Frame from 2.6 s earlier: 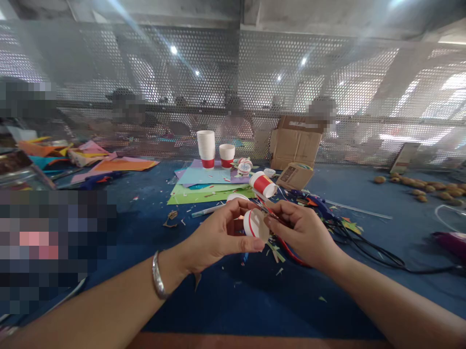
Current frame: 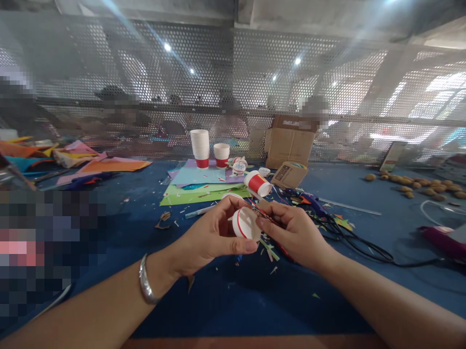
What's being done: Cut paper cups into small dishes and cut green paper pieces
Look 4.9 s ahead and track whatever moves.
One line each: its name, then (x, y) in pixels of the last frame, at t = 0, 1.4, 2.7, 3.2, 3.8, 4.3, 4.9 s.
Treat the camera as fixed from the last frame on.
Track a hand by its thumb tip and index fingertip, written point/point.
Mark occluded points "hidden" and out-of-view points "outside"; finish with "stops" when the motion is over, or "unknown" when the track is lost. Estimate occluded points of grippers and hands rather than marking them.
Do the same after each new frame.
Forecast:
small white paper cup dish: (246, 224) (245, 218) (234, 206) (245, 216) stops
small dark red scissors: (267, 215) (267, 206) (267, 206) (264, 209) (265, 211) stops
left hand: (260, 246)/(252, 212) (255, 231)/(248, 209) (245, 222)/(229, 198) (255, 236)/(244, 205) (255, 239)/(243, 209) (251, 236)/(241, 209) (252, 238)/(238, 209)
right hand: (255, 219)/(261, 227) (260, 209)/(265, 220) (266, 203)/(263, 220) (257, 214)/(260, 219) stops

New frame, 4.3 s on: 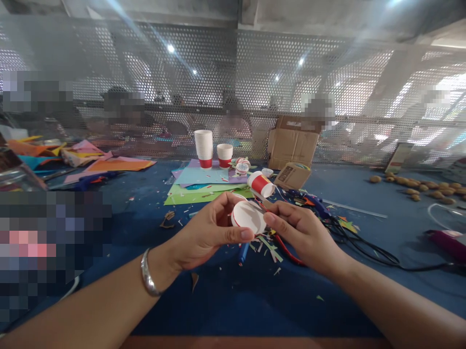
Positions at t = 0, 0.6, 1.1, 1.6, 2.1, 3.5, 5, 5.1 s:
left hand: (256, 235)/(245, 209) (256, 238)/(243, 209) (256, 239)/(243, 210) (262, 248)/(243, 211) (255, 237)/(244, 211) (257, 238)/(247, 210) (267, 252)/(253, 211) (268, 254)/(252, 212)
right hand: (263, 213)/(265, 226) (264, 213)/(270, 229) (265, 213)/(270, 231) (264, 214)/(271, 230) (265, 215)/(268, 231) (266, 214)/(268, 229) (258, 218)/(262, 223) (256, 221)/(260, 222)

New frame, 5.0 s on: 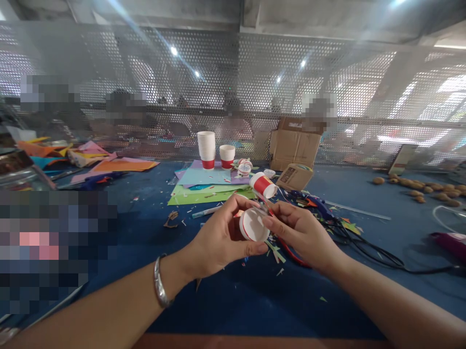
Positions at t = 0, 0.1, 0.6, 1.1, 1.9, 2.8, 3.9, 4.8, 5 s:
small white paper cup dish: (255, 225) (255, 226) (259, 234) (251, 221) (245, 226) (254, 214) (255, 222) stops
left hand: (271, 252)/(256, 211) (271, 253)/(256, 212) (267, 241)/(260, 223) (259, 236)/(251, 208) (261, 226)/(246, 204) (251, 213)/(255, 201) (248, 212)/(257, 207) (247, 211)/(257, 207) (245, 212)/(258, 211)
right hand: (261, 219)/(266, 223) (260, 221)/(263, 222) (263, 223)/(265, 222) (263, 218)/(267, 219) (257, 222)/(264, 223) (268, 210)/(272, 223) (272, 214)/(284, 237) stops

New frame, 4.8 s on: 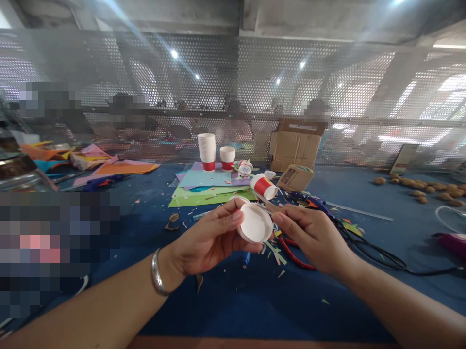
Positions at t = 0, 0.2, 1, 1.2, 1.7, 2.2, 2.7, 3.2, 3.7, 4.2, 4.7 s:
small white paper cup dish: (255, 223) (255, 224) (255, 226) (255, 225) (234, 198) (239, 204) (224, 191) (218, 187) (244, 203) (243, 207) (249, 217)
small dark red scissors: (277, 213) (277, 214) (275, 214) (278, 216) (267, 237) (270, 250) (287, 266) stops
large red and yellow scissors: (292, 255) (292, 255) (292, 255) (292, 255) (292, 255) (294, 252) (295, 249) (297, 232) (297, 215) (294, 217) (287, 227)
blue-handled craft tool: (246, 259) (246, 259) (246, 259) (246, 259) (246, 259) (257, 252) (257, 259) stops
left hand: (247, 213)/(257, 209) (245, 214)/(258, 212) (243, 212)/(263, 212) (243, 210)/(266, 215) (227, 186)/(241, 196) (232, 192)/(239, 199) (216, 180)/(227, 185) (210, 177)/(219, 176) (234, 195)/(247, 192) (231, 195)/(251, 195) (239, 202)/(259, 204)
right hand: (273, 216)/(288, 236) (272, 218)/(285, 237) (272, 218)/(283, 238) (272, 219)/(281, 238) (267, 233)/(281, 240) (273, 242)/(270, 250) (299, 241)/(292, 240) (301, 233)/(292, 221) (283, 222)/(285, 220) (287, 233)/(282, 227) (268, 241)/(268, 218)

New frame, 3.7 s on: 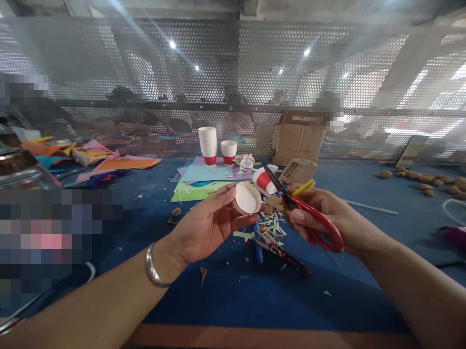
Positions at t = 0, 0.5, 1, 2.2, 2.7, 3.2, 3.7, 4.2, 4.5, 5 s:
small white paper cup dish: (247, 198) (246, 201) (252, 212) (253, 212) (256, 217) (256, 219) (254, 220) (254, 220) (251, 210) (253, 208)
large red and yellow scissors: (302, 208) (300, 211) (291, 221) (294, 224) (297, 226) (297, 227) (297, 228) (297, 229) (294, 222) (298, 217)
left hand: (236, 190)/(249, 186) (233, 189)/(254, 189) (241, 196)/(261, 198) (246, 202)/(260, 202) (250, 207)/(264, 204) (251, 207)/(268, 210) (248, 209)/(266, 213) (246, 202)/(269, 216) (243, 198)/(259, 197) (262, 228)/(252, 187)
right hand: (287, 216)/(288, 214) (291, 227)/(285, 221) (271, 235)/(271, 213) (276, 224)/(271, 214) (279, 224)/(270, 213) (277, 225)/(272, 221) (278, 225)/(271, 218) (278, 223)/(269, 217) (274, 217)/(284, 222) (267, 221)/(284, 231)

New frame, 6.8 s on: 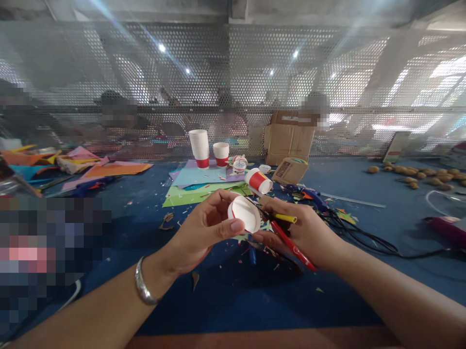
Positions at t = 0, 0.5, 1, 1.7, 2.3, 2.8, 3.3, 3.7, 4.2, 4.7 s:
small white paper cup dish: (244, 214) (248, 221) (247, 217) (201, 238) stops
large red and yellow scissors: (281, 228) (284, 227) (283, 229) (291, 233) (289, 234) (289, 234) (289, 234) (289, 234) (289, 234) (287, 241)
shortened red and white paper cup: (230, 199) (230, 199) (230, 199) (230, 199) (243, 193) (310, 156) (327, 180) stops
red and white paper cup: (258, 181) (258, 181) (258, 181) (258, 181) (258, 181) (258, 181) (263, 180) (261, 175) (238, 177) (210, 183)
left hand: (246, 222)/(242, 205) (250, 235)/(246, 212) (248, 227)/(248, 209) (211, 218)/(207, 213) (229, 209)/(243, 189) (246, 192)/(245, 170) (270, 173)/(252, 167) (261, 168)/(255, 165) (244, 167)/(226, 163) (208, 167)/(202, 168)
right hand: (254, 237)/(261, 223) (261, 224)/(261, 220) (262, 223)/(261, 220) (276, 227)/(281, 224) (280, 221)/(270, 202) (319, 167)/(318, 169) (333, 180)/(331, 180) (333, 182)/(331, 181) (293, 202)/(296, 208) (280, 240)/(283, 244)

